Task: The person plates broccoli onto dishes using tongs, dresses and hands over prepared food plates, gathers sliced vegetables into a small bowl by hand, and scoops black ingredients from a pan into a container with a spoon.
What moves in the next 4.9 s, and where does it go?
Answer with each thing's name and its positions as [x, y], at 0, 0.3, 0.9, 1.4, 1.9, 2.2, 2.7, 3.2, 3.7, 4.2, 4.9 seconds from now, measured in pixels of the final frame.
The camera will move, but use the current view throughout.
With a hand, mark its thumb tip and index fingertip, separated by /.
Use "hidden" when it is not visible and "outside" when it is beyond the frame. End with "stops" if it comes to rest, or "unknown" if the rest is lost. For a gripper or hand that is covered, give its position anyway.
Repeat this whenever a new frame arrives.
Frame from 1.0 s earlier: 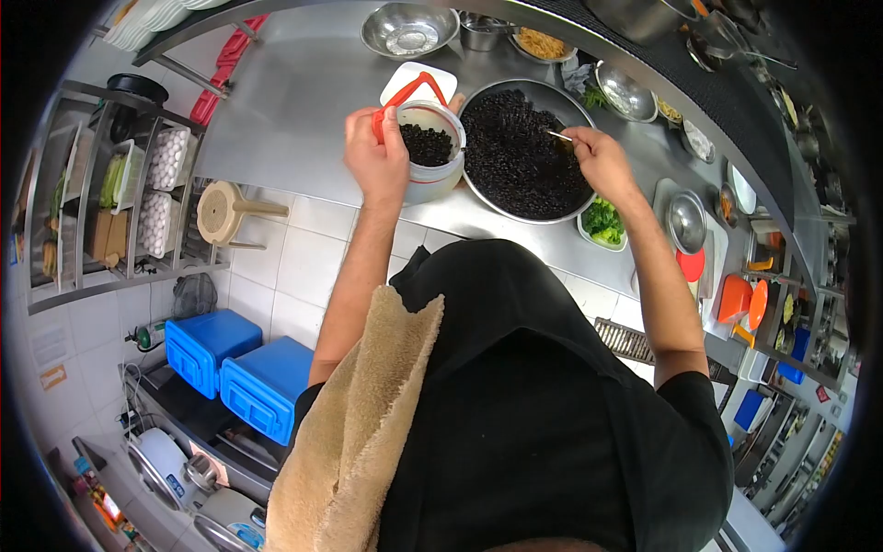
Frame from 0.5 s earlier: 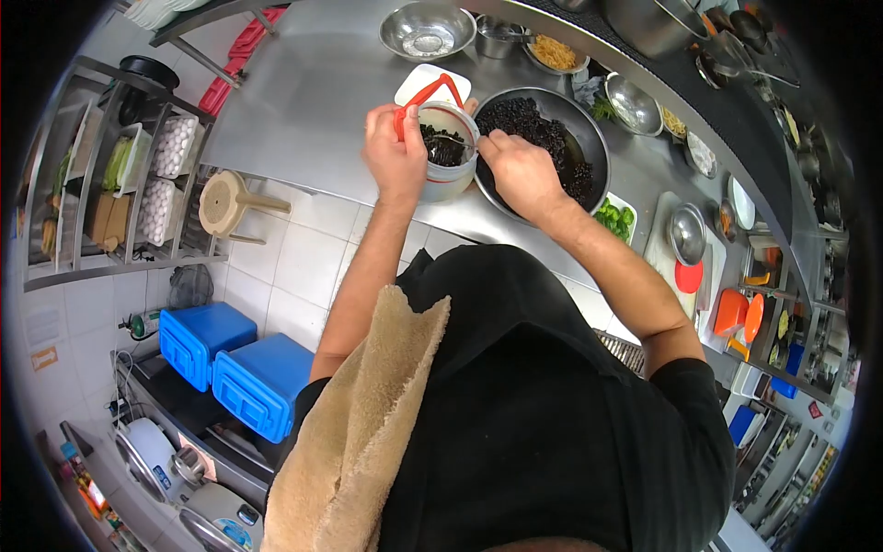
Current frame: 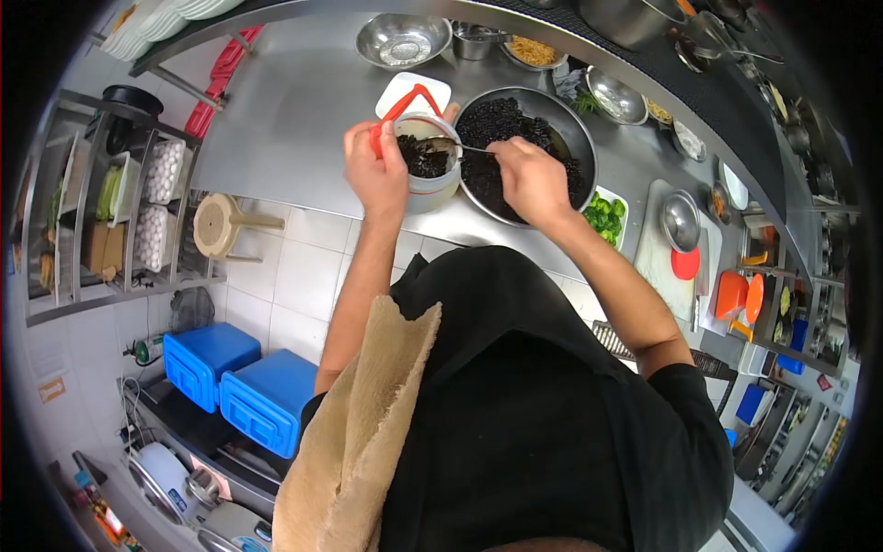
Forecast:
metal spoon: [466, 148] [565, 131] [530, 165] [543, 161] [554, 159] [557, 154] [455, 152] [451, 155] [506, 133] [546, 173] [545, 169]
right hand: [509, 159]/[497, 148] [587, 148]/[579, 135] [543, 172]/[529, 163] [556, 171]/[541, 163] [564, 165]/[553, 160] [570, 161]/[557, 155] [488, 166]/[479, 157] [489, 174]/[476, 153] [547, 153]/[537, 142] [564, 185]/[553, 176] [563, 182]/[547, 178]

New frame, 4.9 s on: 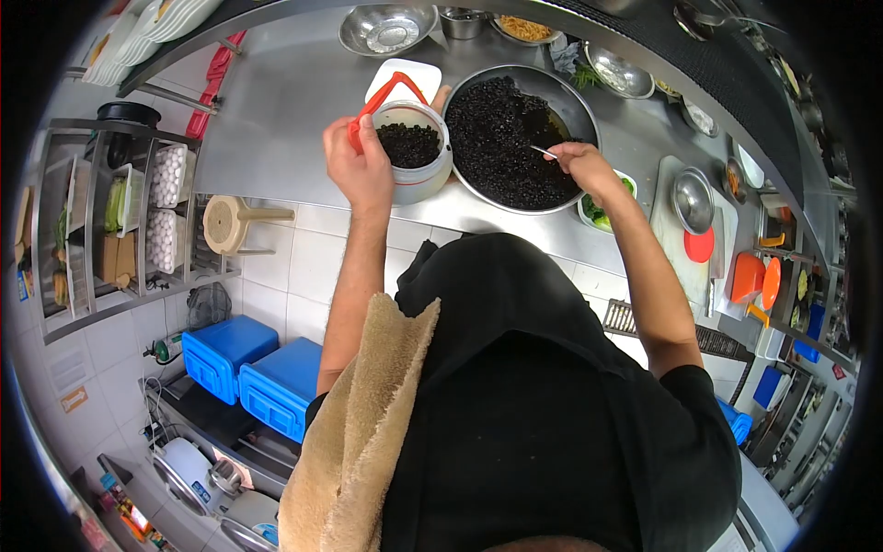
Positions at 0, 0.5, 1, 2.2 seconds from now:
metal spoon: [542, 150] [532, 122] [425, 138] [452, 108]
right hand: [563, 163]/[545, 159] [559, 133]/[542, 130] [465, 156]/[452, 139] [503, 115]/[487, 104]

